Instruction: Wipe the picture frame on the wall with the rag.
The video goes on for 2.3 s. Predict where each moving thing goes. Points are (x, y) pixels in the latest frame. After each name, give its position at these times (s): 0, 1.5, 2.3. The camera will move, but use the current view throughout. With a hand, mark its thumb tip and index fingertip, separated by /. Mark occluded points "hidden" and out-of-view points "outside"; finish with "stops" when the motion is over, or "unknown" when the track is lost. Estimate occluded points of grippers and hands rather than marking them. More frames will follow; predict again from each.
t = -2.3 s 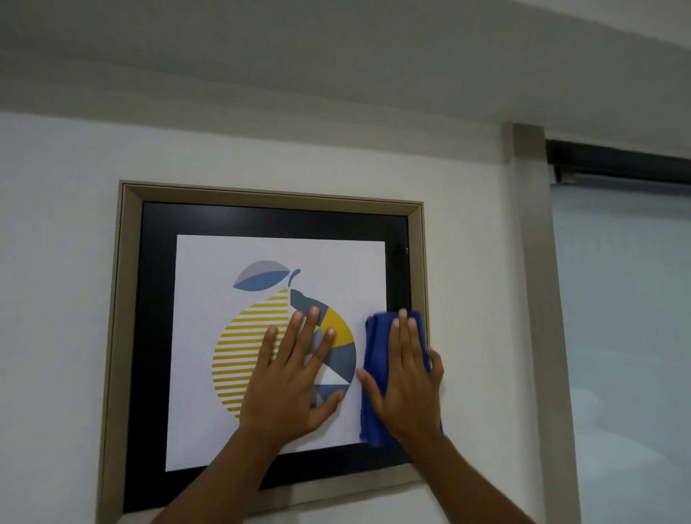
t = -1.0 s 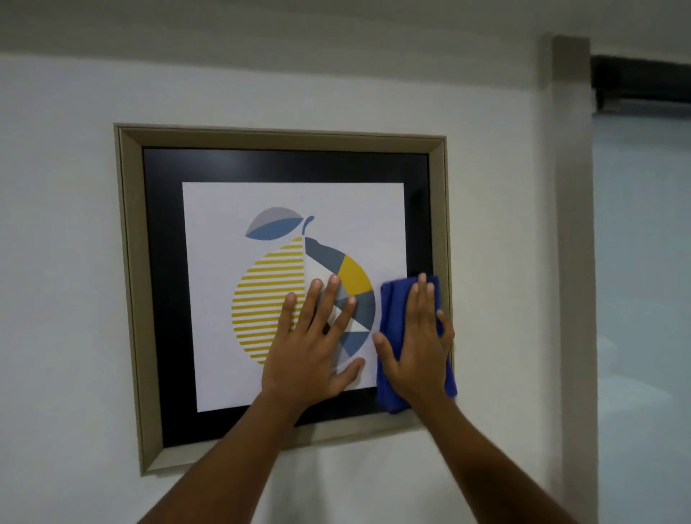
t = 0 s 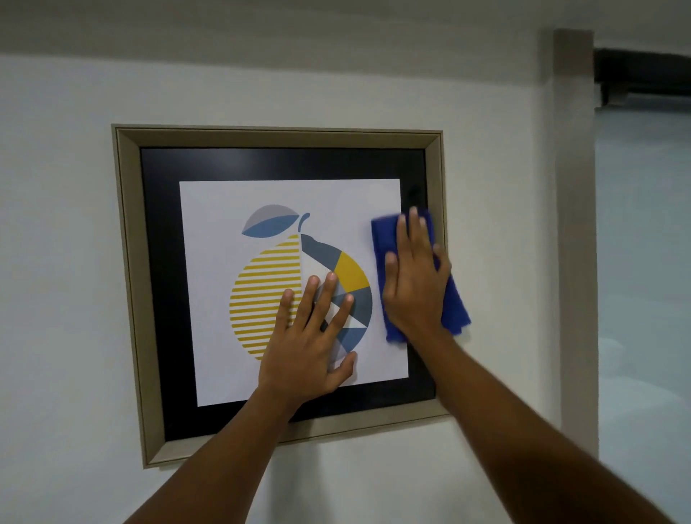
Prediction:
blue rag: (416, 278) (419, 208) (500, 407)
left hand: (352, 344)/(344, 290) (353, 345)/(343, 293) (449, 419)/(439, 358)
right hand: (390, 244)/(404, 212) (392, 189)/(408, 157) (500, 386)/(513, 353)

